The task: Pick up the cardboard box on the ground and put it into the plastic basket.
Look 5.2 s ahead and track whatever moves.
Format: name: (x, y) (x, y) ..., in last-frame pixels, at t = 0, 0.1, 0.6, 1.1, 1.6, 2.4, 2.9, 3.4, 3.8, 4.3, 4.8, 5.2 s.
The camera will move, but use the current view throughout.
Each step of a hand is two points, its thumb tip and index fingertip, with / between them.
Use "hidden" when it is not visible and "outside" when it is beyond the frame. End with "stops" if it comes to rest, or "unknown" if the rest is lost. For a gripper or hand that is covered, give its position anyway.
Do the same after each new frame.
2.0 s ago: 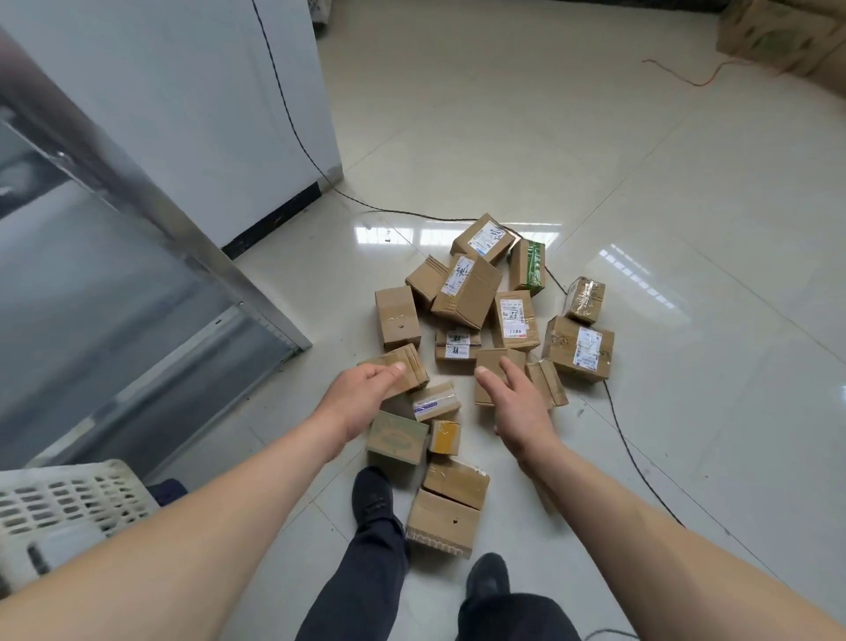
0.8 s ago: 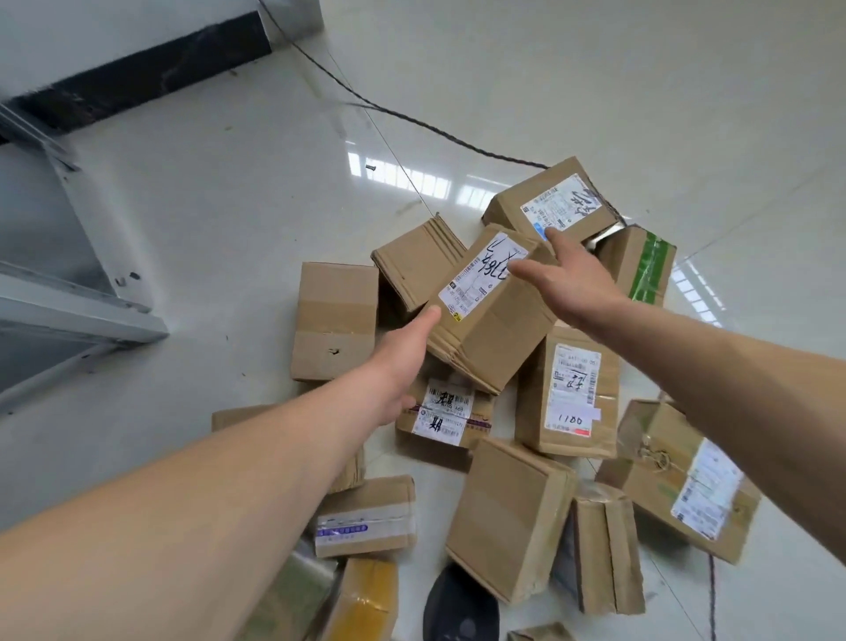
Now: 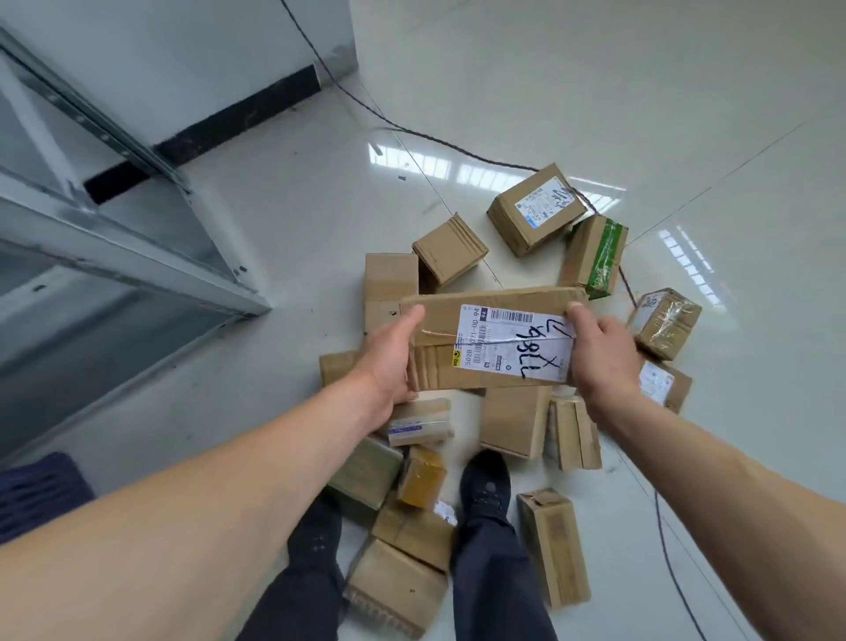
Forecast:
long cardboard box with white and yellow label, black handwriting: (492, 341) (472, 364) (299, 592) outside hidden outside outside outside outside outside stops
left hand: (419, 308)/(438, 322) (383, 317)/(410, 338) outside unknown
right hand: (572, 299)/(567, 333) (568, 321)/(565, 360) (463, 621)/(445, 603) unknown

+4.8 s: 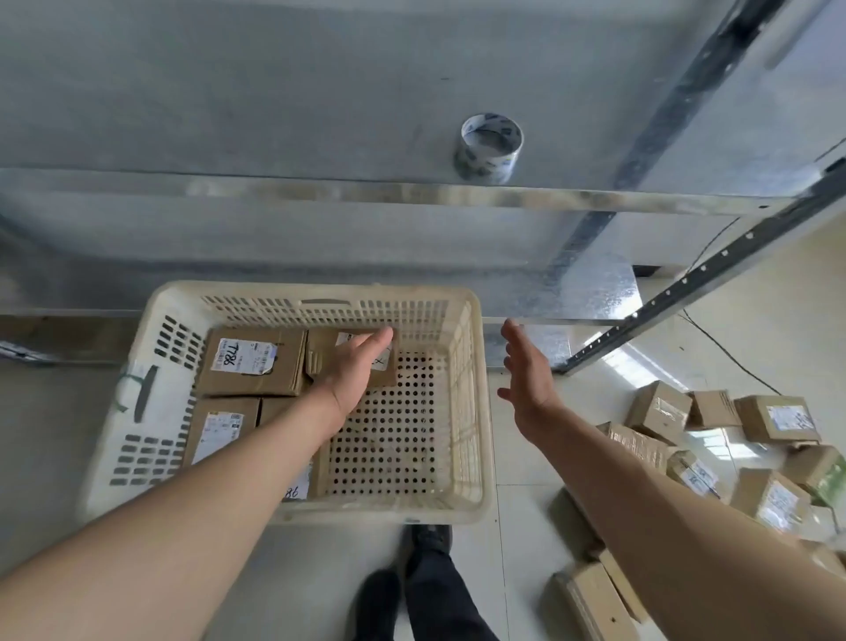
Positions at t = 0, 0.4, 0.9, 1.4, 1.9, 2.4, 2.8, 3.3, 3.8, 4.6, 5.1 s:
taped cardboard box with white label, blue handwriting: (634, 448) (634, 448) (634, 448) (634, 448) (634, 448) (634, 448) (634, 448) (630, 455) (635, 456) (644, 483) (650, 463)
left hand: (391, 318)/(392, 324) (523, 401)/(510, 393) (746, 548)/(731, 539) outside outside outside (752, 445)/(757, 448) (655, 448)/(653, 445) (651, 445)/(642, 436) (661, 463)/(657, 468) (665, 438)/(656, 448)
right hand: (504, 323)/(487, 323) (637, 427)/(621, 413) outside outside outside outside (818, 483)/(798, 480) (696, 458)/(683, 461) (698, 460)/(679, 462) (702, 482)/(686, 482) (710, 472)/(698, 475)

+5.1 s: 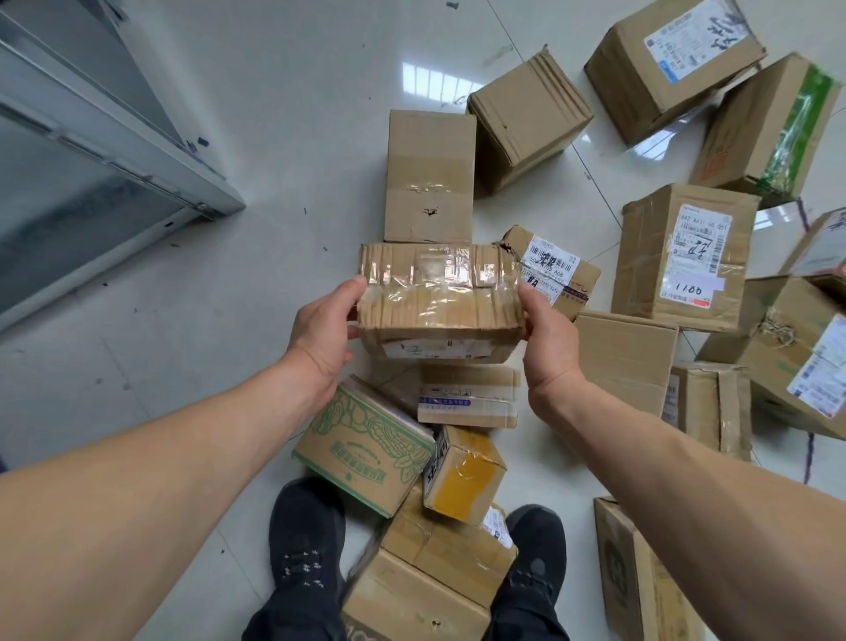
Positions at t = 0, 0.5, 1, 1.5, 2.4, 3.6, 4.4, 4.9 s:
taped cardboard box with white label, blue handwriting: (440, 301) (455, 326) (451, 315) (443, 348) hidden hidden outside outside
left hand: (365, 272)/(383, 294) (399, 295)/(421, 312) (349, 265)/(399, 306) unknown
right hand: (519, 282)/(497, 301) (523, 308)/(505, 319) (566, 281)/(536, 313) unknown

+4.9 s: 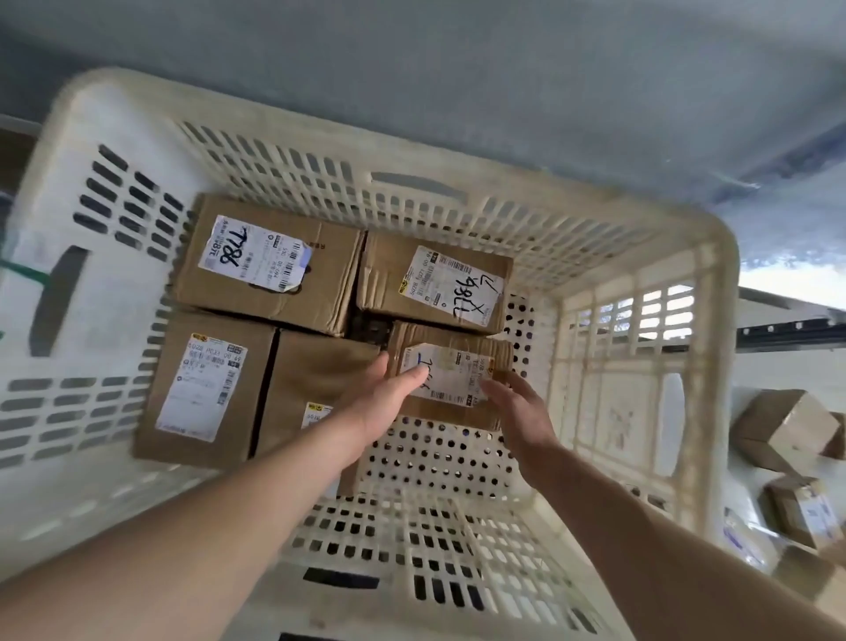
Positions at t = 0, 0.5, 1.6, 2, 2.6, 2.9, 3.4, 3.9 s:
taped cardboard box with white label, blue handwriting: (447, 375) (436, 370) (459, 413) (441, 408) (417, 385) stops
left hand: (427, 359)/(387, 346) (430, 388)/(410, 363) (452, 415)/(425, 393) (442, 382)/(424, 346) (430, 379)/(428, 345) (430, 381)/(429, 348) (467, 379)/(452, 358) (647, 428)/(568, 378)
right hand: (485, 387)/(481, 380) (460, 397)/(459, 371) (485, 433)/(511, 381) (471, 441)/(475, 416) (440, 411)/(436, 382) (435, 411)/(435, 377) (475, 367)/(494, 340) (713, 369)/(621, 327)

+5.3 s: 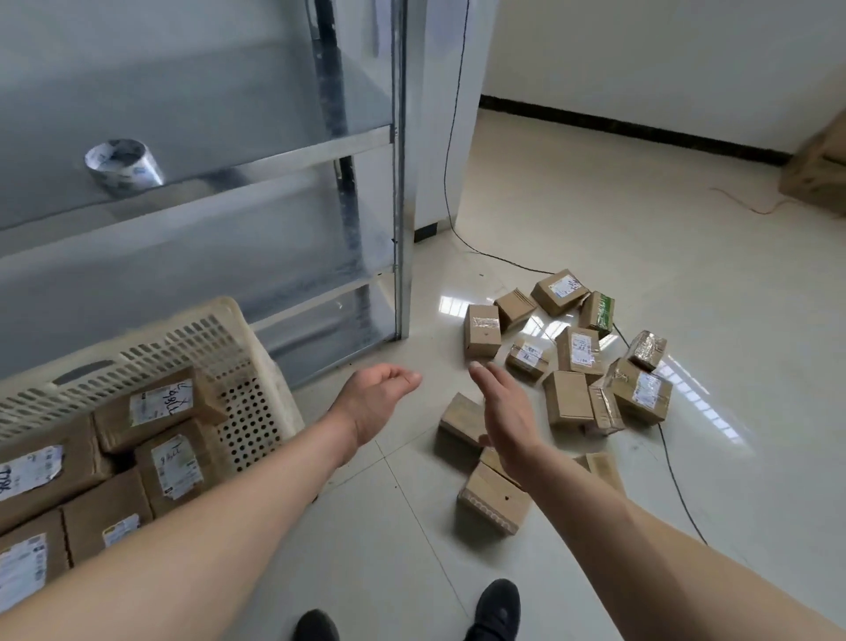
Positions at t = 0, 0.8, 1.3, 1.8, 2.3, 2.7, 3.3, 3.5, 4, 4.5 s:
cardboard box with white and red label marked 1100: (579, 353) (579, 353) (579, 353) (579, 353) (579, 353) (579, 353) (580, 345) (568, 331) (520, 343) (537, 308)
left hand: (418, 369)/(418, 374) (582, 311)/(567, 316) (568, 240)/(566, 248) (575, 239)/(571, 248) (593, 291)/(583, 297) (586, 323)/(578, 324) (572, 325)/(570, 326) (559, 306)/(550, 317) (512, 328)/(505, 332) (532, 278)/(518, 294)
right hand: (468, 355)/(479, 353) (638, 322)/(633, 327) (617, 256)/(619, 271) (612, 257)/(613, 275) (619, 312)/(622, 323) (605, 343)/(610, 354) (598, 345)/(606, 352) (589, 327)/(597, 332) (539, 341)/(540, 337) (562, 305)/(562, 301)

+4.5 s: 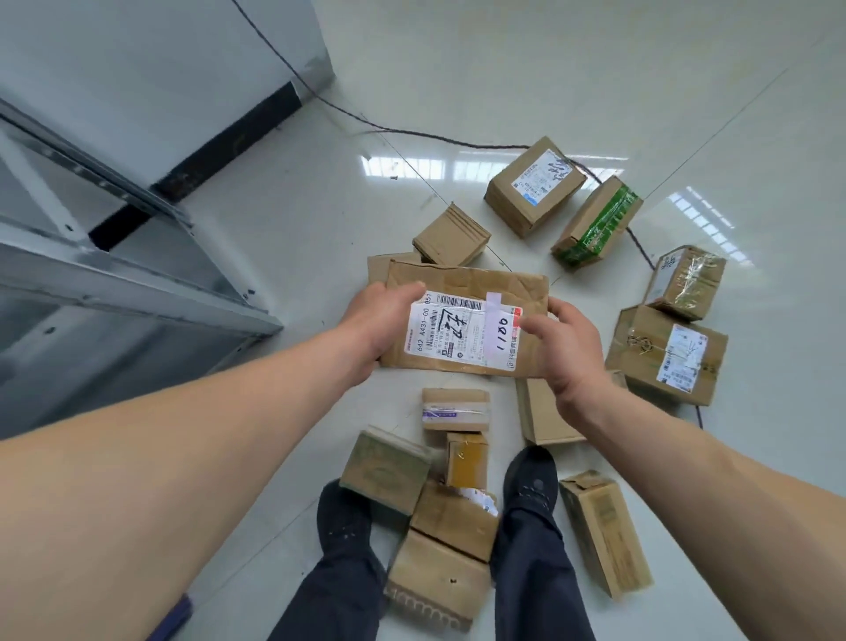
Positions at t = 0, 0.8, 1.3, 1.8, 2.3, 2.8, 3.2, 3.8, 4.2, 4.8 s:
cardboard box with white and red label marked 1100: (463, 320) outside hidden hidden hidden outside outside outside outside outside

